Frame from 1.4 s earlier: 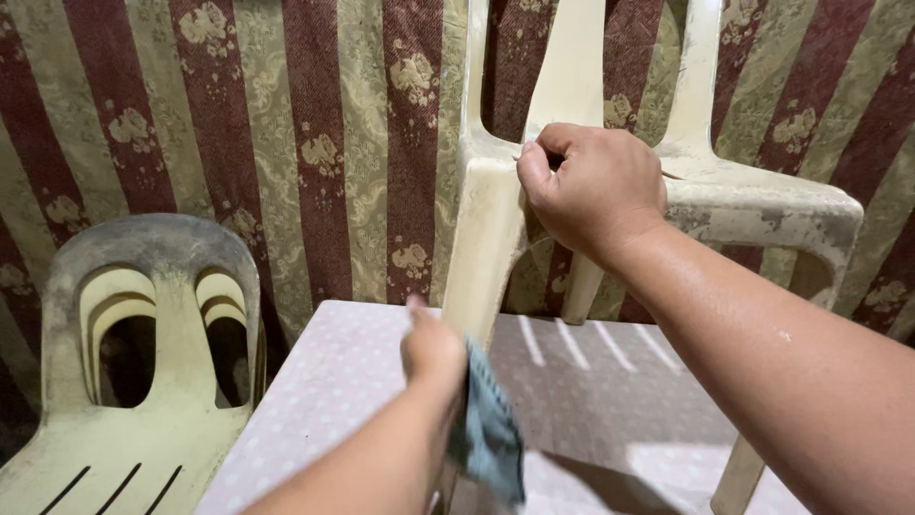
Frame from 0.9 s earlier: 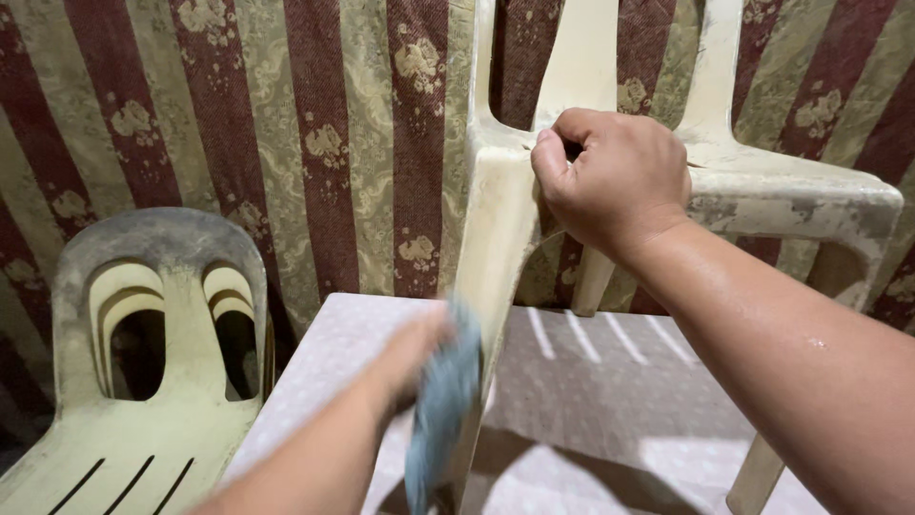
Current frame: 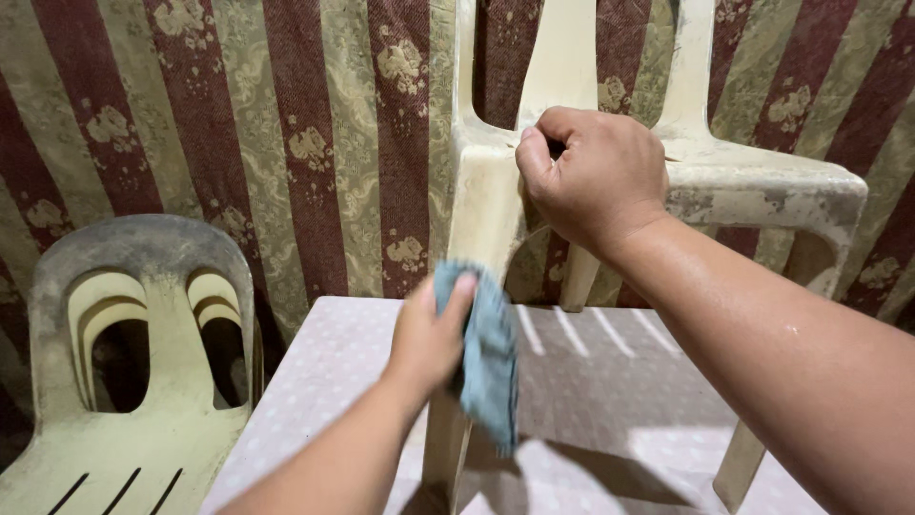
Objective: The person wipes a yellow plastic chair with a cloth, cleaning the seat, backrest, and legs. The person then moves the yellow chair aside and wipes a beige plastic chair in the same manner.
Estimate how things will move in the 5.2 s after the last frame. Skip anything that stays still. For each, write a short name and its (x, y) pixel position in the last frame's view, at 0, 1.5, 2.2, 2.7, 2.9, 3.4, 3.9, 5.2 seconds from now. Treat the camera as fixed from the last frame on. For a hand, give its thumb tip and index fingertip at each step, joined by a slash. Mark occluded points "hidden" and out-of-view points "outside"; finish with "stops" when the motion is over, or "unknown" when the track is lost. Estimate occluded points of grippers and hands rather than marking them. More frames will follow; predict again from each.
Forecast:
beige plastic chair: (650, 179) (652, 172) (655, 172) (658, 163) (655, 162) (647, 158) (656, 106) (646, 147)
blue cleaning cloth: (483, 351) (511, 267) (502, 323) (488, 430) (498, 352) (460, 255) (767, 262) (711, 139)
left hand: (471, 281)/(476, 285) (482, 202)/(486, 216) (459, 254)/(470, 268) (456, 354)/(431, 357) (449, 288)/(458, 299) (443, 138)/(490, 174) (691, 90)/(637, 170) (805, 15)/outside
right hand: (534, 130)/(544, 156) (536, 134)/(546, 155) (536, 135)/(543, 153) (540, 127)/(544, 155) (602, 92)/(594, 108) (734, 119)/(722, 183) (800, 83)/(763, 107) (744, 28)/(718, 27)

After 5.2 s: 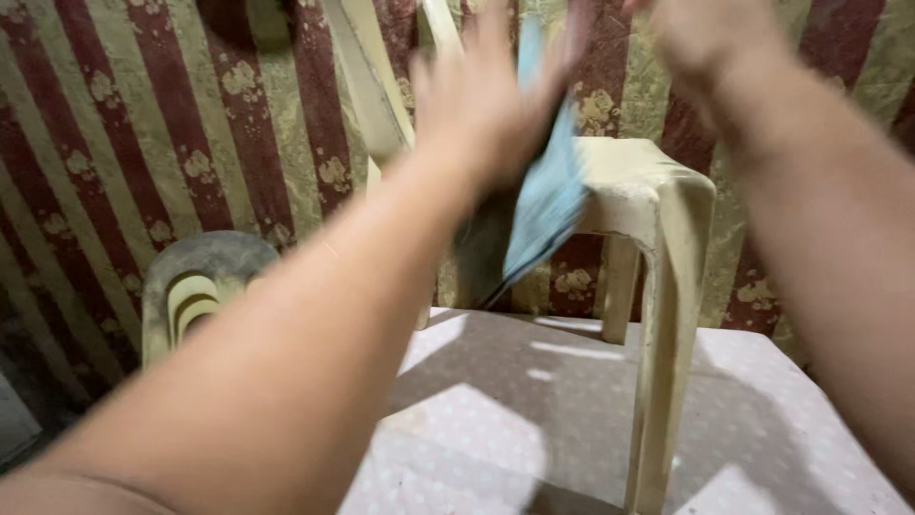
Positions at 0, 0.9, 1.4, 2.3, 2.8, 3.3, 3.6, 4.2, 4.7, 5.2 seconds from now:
beige plastic chair: (550, 179) (526, 171) (522, 181) (513, 173) (504, 181) (498, 166) (487, 162) (489, 181) (483, 189) (479, 187)
blue cleaning cloth: (540, 179) (578, 267) (488, 216) (431, 214) (415, 229) (420, 247) (417, 310) (417, 233) (422, 199) (456, 95)
left hand: (577, 69)/(508, 46) (585, 168)/(554, 181) (501, 195)/(476, 158) (405, 167)/(386, 183) (366, 160)/(383, 170) (392, 190)/(391, 184) (402, 292)/(384, 280) (387, 197)/(382, 179) (412, 177)/(400, 161) (408, 63)/(397, 55)
right hand: (622, 62)/(611, 60) (599, 138)/(587, 151) (573, 156)/(577, 167) (579, 159)/(591, 161) (572, 157)/(584, 161) (451, 213)/(444, 153) (450, 215)/(438, 152) (500, 219)/(496, 173) (492, 228)/(491, 179) (469, 229)/(483, 179)

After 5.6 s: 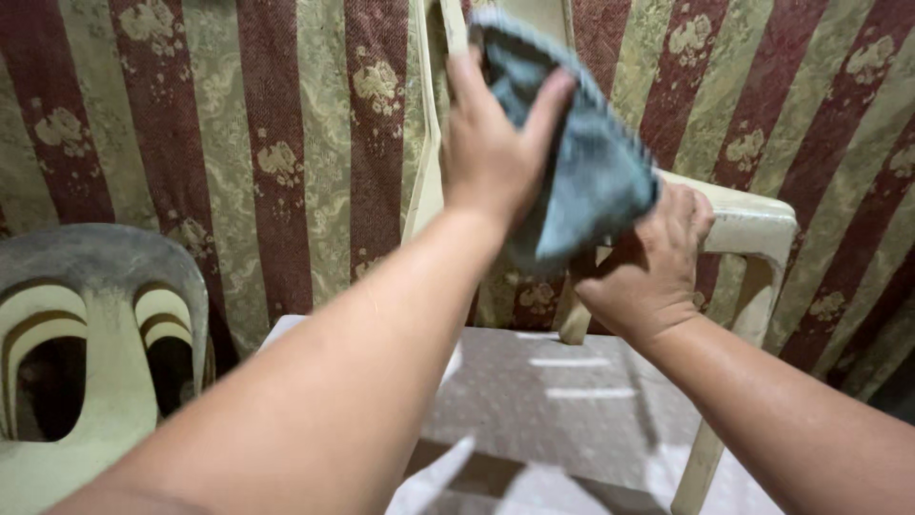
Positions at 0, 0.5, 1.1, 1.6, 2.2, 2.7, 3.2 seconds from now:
beige plastic chair: (589, 197) (589, 196) (580, 198) (574, 201) (571, 201) (573, 207) (570, 216)
blue cleaning cloth: (572, 154) (540, 180) (509, 221) (512, 230) (403, 235) (407, 352) (431, 246)
left hand: (558, 86)/(482, 52) (555, 143)/(478, 99) (514, 221)/(473, 176) (492, 203)/(471, 174) (370, 213)/(367, 208) (402, 336)/(393, 323) (427, 215)/(422, 211)
right hand: (565, 249)/(604, 189) (562, 231)/(599, 183) (580, 244)/(597, 183) (578, 250)/(595, 185) (580, 251)/(592, 191) (576, 248)/(592, 199) (577, 255)/(594, 211)

